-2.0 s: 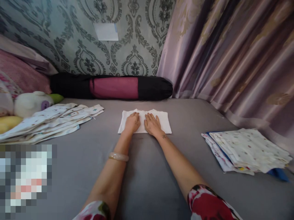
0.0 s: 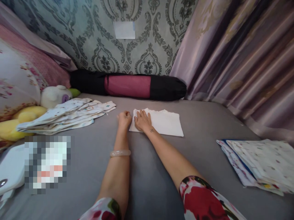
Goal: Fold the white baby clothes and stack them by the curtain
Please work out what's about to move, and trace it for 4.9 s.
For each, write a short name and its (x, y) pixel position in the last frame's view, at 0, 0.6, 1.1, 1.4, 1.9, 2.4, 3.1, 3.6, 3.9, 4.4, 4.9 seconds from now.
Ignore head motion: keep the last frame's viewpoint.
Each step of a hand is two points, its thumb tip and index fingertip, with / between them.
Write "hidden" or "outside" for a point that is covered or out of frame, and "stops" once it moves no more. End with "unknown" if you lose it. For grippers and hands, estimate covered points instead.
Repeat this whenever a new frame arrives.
left hand: (129, 113)/(131, 114) (125, 115)/(126, 110) (137, 115)/(141, 110) (140, 118)/(143, 112) (143, 116)/(144, 113) (148, 118)/(147, 115) (150, 119)/(148, 117) (150, 119)/(147, 117) (150, 117)/(146, 113) (147, 112)/(144, 113) (140, 113)/(142, 111)
right hand: (135, 117)/(138, 112) (130, 119)/(132, 113) (144, 117)/(145, 111) (144, 119)/(145, 114) (153, 119)/(155, 113) (158, 117)/(159, 112) (164, 117)/(165, 112) (167, 117)/(168, 114) (170, 118)/(173, 114) (174, 115)/(172, 116) (173, 114)/(171, 112)

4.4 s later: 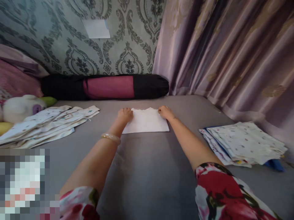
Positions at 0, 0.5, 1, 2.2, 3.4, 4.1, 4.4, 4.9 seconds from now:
plain white baby garment: (145, 120) (142, 121) (141, 120) (145, 138) stops
left hand: (132, 112)/(130, 113) (126, 114)/(128, 111) (125, 113)/(126, 112) (117, 144)/(121, 142) (144, 134)/(142, 126) (143, 132)/(141, 126) (139, 132)/(135, 126) (128, 131)/(124, 125)
right hand: (159, 112)/(158, 112) (159, 111)/(158, 109) (161, 111)/(159, 108) (175, 144)/(170, 144) (146, 136)/(144, 127) (148, 133)/(146, 126) (152, 131)/(153, 125) (159, 128)/(163, 123)

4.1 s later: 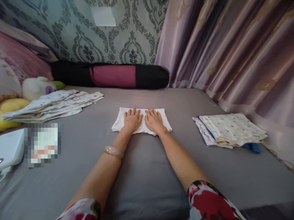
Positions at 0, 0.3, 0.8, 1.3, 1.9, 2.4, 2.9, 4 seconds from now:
left hand: (142, 115)/(140, 111) (139, 115)/(135, 111) (129, 113)/(125, 110) (132, 112)/(128, 109) (145, 119)/(141, 113) (125, 114)/(126, 110) (118, 111)/(120, 106) (110, 113)/(112, 108)
right hand: (146, 116)/(146, 111) (150, 115)/(151, 110) (156, 114)/(161, 110) (155, 113)/(158, 108) (151, 116)/(153, 111) (139, 116)/(142, 111) (133, 115)/(136, 109) (122, 117)/(126, 111)

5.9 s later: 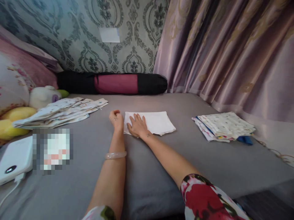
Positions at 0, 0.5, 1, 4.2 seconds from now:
plain white baby garment: (149, 123) (147, 123) (147, 123) (242, 115)
left hand: (117, 115)/(119, 111) (137, 118)/(139, 114) (140, 118)/(140, 115) (212, 108)/(206, 110)
right hand: (127, 124)/(130, 117) (141, 119)/(142, 114) (147, 117)/(148, 112) unknown

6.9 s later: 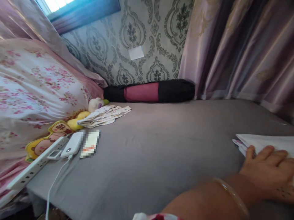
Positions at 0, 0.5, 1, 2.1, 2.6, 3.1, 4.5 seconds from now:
white cartoon-print baby top: hidden hidden hidden (100, 113) (98, 113) (98, 106) (161, 119)

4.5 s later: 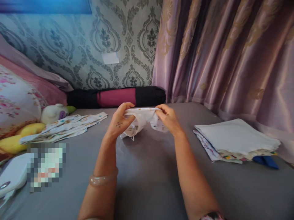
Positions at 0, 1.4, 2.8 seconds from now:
white cartoon-print baby top: (142, 120) (152, 131) (140, 116)
left hand: (132, 117)/(134, 107) (137, 125)/(137, 125) (119, 89)/(118, 91)
right hand: (155, 111)/(154, 112) (163, 115)/(162, 117) (157, 93)/(156, 96)

